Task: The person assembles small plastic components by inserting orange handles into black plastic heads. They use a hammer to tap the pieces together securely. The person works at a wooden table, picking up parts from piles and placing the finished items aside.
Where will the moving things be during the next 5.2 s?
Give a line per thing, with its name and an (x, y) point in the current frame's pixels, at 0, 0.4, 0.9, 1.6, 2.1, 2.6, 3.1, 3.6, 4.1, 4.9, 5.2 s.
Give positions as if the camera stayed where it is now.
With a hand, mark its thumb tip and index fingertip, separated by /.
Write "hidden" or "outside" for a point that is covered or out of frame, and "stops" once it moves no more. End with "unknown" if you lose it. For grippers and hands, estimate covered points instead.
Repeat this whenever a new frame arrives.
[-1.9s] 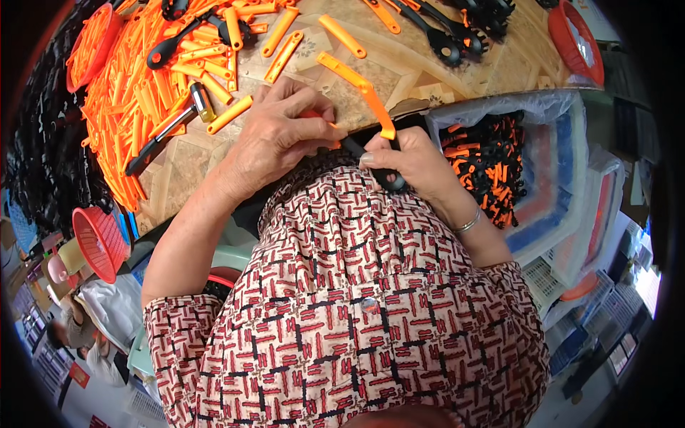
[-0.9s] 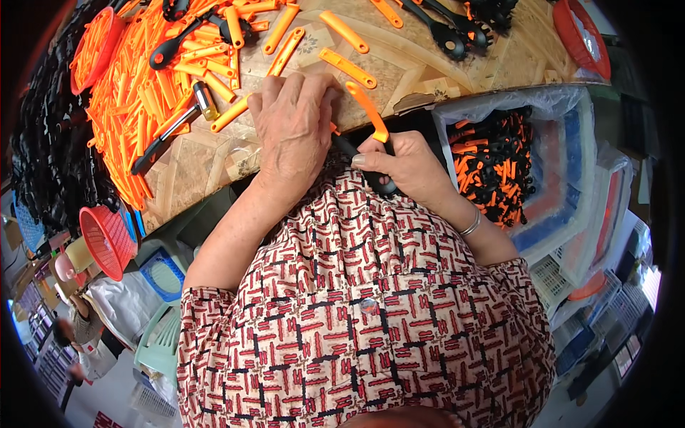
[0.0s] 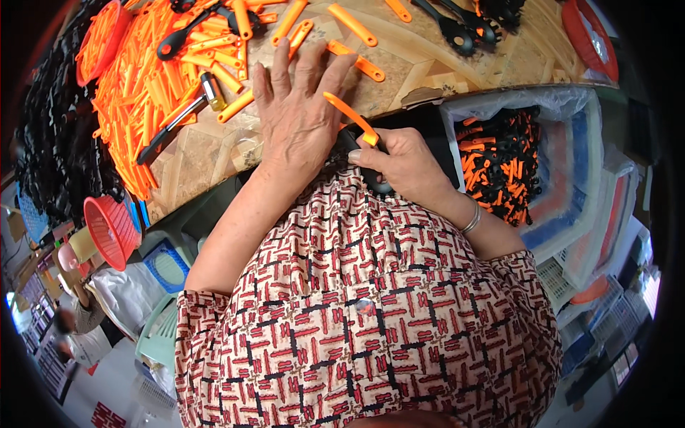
black pasta spoon with orange handle: (347, 142) (344, 132) (261, 85) (255, 80) stops
black pasta spoon with orange handle: (371, 138) (402, 122) (374, 110) (387, 120) (382, 122) (376, 121) (378, 124) (375, 121) (382, 118) (384, 106) (382, 107)
orange handle cover: (356, 61) (356, 61) (356, 61) (359, 104) (359, 119) (337, 83) (353, 96) (357, 98) (368, 96) (366, 81) (365, 82)
left hand: (330, 96)/(348, 56) (324, 89)/(332, 52) (252, 36)/(244, 9) (352, 102)/(360, 93) (345, 128)/(363, 107) (347, 99)/(347, 69) (362, 93)/(355, 84) (354, 98)/(347, 77) (349, 97)/(350, 77) (169, 119)/(159, 115) (175, 113)/(163, 99)
right hand: (349, 155)/(358, 162) (394, 135)/(368, 129) (375, 127)/(363, 135) (389, 133)/(374, 137) (383, 133)/(372, 142) (380, 133)/(366, 140) (380, 135)/(365, 140) (374, 120)/(372, 147) (385, 116)/(385, 142) (383, 105)/(379, 131) (384, 105)/(378, 130)

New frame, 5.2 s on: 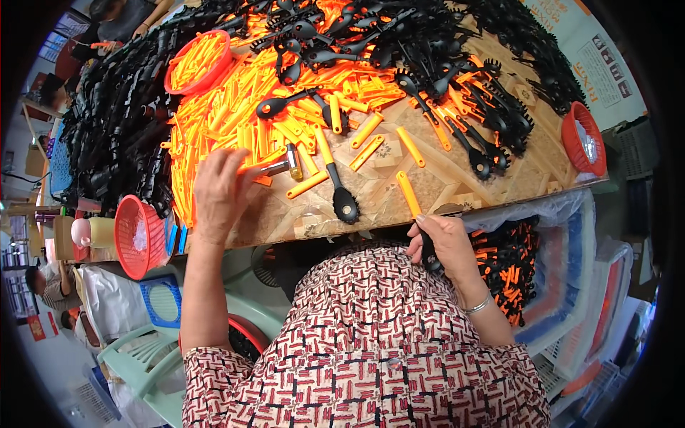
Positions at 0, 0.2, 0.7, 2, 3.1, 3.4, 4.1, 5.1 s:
small hammer with yellow and black head: (260, 170) (264, 172) (261, 165) (360, 213) (334, 207) (362, 221) (283, 178) (330, 160)
black pasta spoon with orange handle: (333, 171) (333, 171) (333, 171) (333, 171) (410, 231) (406, 228) (493, 249) hidden
left hand: (252, 169)/(247, 152) (266, 184)/(263, 165) (246, 174)/(244, 165) (344, 234)/(352, 207) (323, 228)/(329, 201) (334, 239)/(354, 216) (287, 209)/(286, 182) (337, 180)/(331, 170)
right hand: (420, 215)/(411, 236) (420, 215)/(412, 235) (415, 219)/(407, 240) (414, 227)/(404, 239) (415, 240)/(419, 247) (410, 237)/(412, 243) (503, 250)/(504, 249) (424, 119)/(403, 110)

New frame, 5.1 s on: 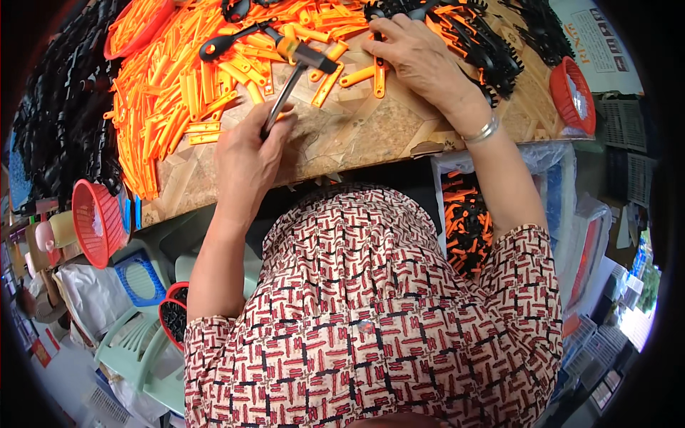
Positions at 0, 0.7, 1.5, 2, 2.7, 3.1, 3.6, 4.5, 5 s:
small hammer with yellow and black head: (283, 98) (334, 51) (355, 99) (355, 105) (310, 102) (328, 141) (333, 144) (350, 59) (383, 113)
black pasta spoon with orange handle: (379, 53) (403, 167) (380, 161) (381, 166) (383, 164) (383, 164) (406, 168) hidden hidden
orange handle cover: (326, 85) (336, 68) (370, 128) (370, 139) (370, 135) (371, 136) (391, 139) hidden hidden
black pasta spoon with orange handle: (437, 70) (437, 70) (437, 70) (437, 70) (437, 70) (437, 70) (437, 70) (435, 97) (407, 158)
orange handle cover: (359, 76) (359, 76) (359, 76) (359, 76) (359, 76) (359, 76) (359, 76) (367, 77) (393, 148)
left hand: (292, 120)/(285, 109) (335, 74)/(317, 61) (383, 123)/(366, 116) (376, 129)/(358, 125) (316, 120)/(318, 100) (316, 168)/(321, 140) (312, 165)/(321, 140) (347, 78)/(333, 70) (377, 136)/(366, 129)
right hand: (392, 49)/(368, 40) (402, 179)/(398, 154) (374, 169)/(373, 146) (376, 166)/(372, 146) (380, 161)/(387, 155) (382, 160)/(393, 155) (407, 165)/(418, 163) (439, 105)/(440, 90) (407, 165)/(412, 164)

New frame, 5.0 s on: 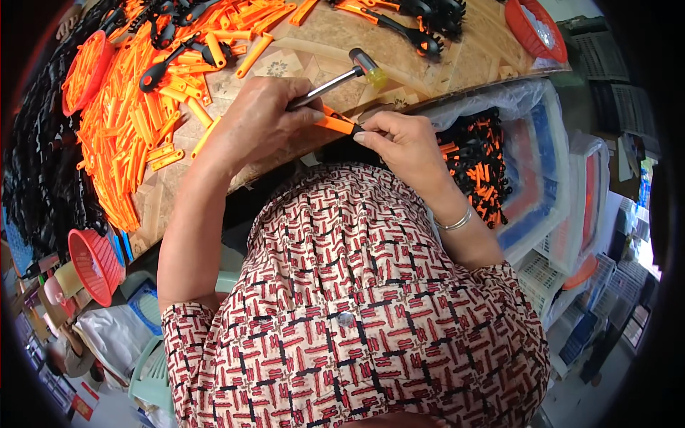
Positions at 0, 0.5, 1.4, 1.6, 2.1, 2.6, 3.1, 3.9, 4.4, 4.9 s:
small hammer with yellow and black head: (321, 90) (333, 81) (291, 128) (263, 128) (295, 115) (178, 117) (209, 124) (329, 96) (341, 107) (282, 117)
black pasta spoon with orange handle: (390, 24) (390, 24) (390, 24) (390, 24) (390, 24) (387, 24) (383, 67) (349, 139) stops
orange handle cover: (205, 137) (205, 137) (205, 137) (205, 137) (205, 137) (212, 135) (217, 134) (327, 127) (330, 129) (322, 118)
left hand: (319, 115)/(309, 111) (322, 103)/(316, 93) (261, 166)/(281, 126) (260, 159)/(262, 112) (266, 150)/(268, 107) (205, 126)/(196, 110) (211, 143)/(204, 136) (320, 120)/(315, 110) (322, 122)/(322, 110) (255, 158)/(267, 121)
right hand: (362, 136)/(369, 134) (359, 134)/(366, 141) (349, 127)/(355, 159) (352, 130)/(356, 156) (359, 136)/(357, 155) (410, 36)/(414, 24) (392, 83)/(396, 82) (352, 146)/(356, 160) (345, 135)/(353, 158) (343, 135)/(342, 151)

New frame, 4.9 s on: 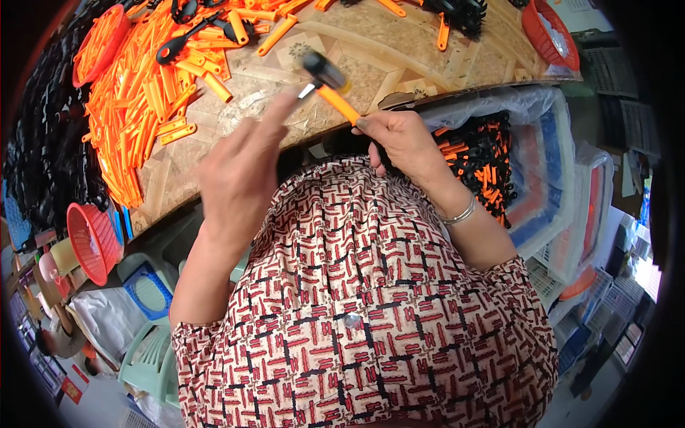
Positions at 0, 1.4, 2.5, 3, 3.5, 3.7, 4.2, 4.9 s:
small hammer with yellow and black head: (302, 94) (253, 88) (265, 41) (290, 55) (348, 92) (349, 85) (358, 83) (313, 108)
black pasta spoon with orange handle: hidden outside (378, 108) (386, 107) (379, 119) (377, 120) (378, 121) (371, 122)
orange handle cover: hidden (318, 40) (318, 40) (301, 49) (351, 113) (354, 107) (355, 109) (347, 100)
left hand: (270, 134)/(288, 96) (259, 108)/(254, 86) (266, 54)/(252, 53) (300, 64)/(277, 55) (338, 107)/(333, 95) (344, 99)/(335, 84) (338, 97)/(337, 80) (287, 134)/(300, 103)
right hand: (358, 121)/(355, 138) outside (384, 120)/(381, 129) (394, 110)/(382, 123) (382, 121)/(372, 135) (380, 122)/(372, 135) (381, 120)/(372, 135) (370, 118)/(371, 142)

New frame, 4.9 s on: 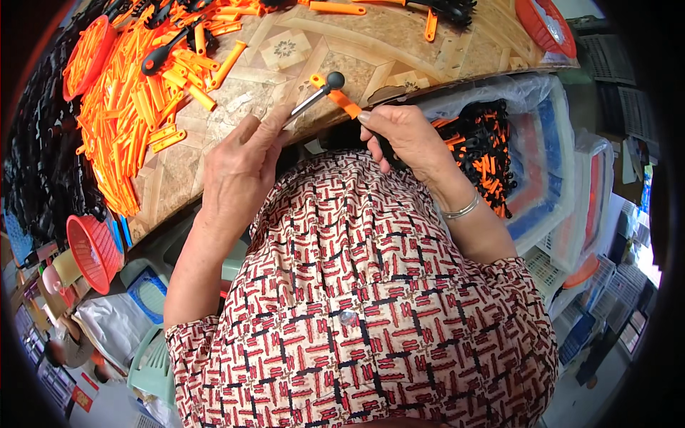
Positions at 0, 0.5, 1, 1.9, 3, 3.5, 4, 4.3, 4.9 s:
small hammer with yellow and black head: (300, 108) (308, 120) (233, 85) (351, 8) (328, 36) (319, 82) (319, 83) (271, 62) (331, 82)
black pasta spoon with orange handle: hidden hidden hidden (400, 101) (383, 108) (383, 108) (409, 114) (510, 114) (395, 108)
orange handle cover: (337, 7) (337, 7) (337, 7) (342, 17) (363, 81) (364, 82) (386, 86) (493, 90) (375, 81)
left hand: (275, 136)/(286, 103) (285, 151)/(293, 115) (237, 108)/(238, 88) (338, 20)/(327, 15) (335, 58)/(337, 46) (302, 98)/(315, 87) (296, 97)/(311, 113) (260, 67)/(276, 75) (320, 116)/(325, 86)
right hand: (360, 114)/(362, 139) (361, 117)/(356, 134) (494, 59)/(499, 60) (407, 106)/(401, 114) (381, 103)/(380, 131) (379, 100)/(377, 124) (409, 109)/(406, 129) (508, 109)/(503, 123) (402, 116)/(390, 119)

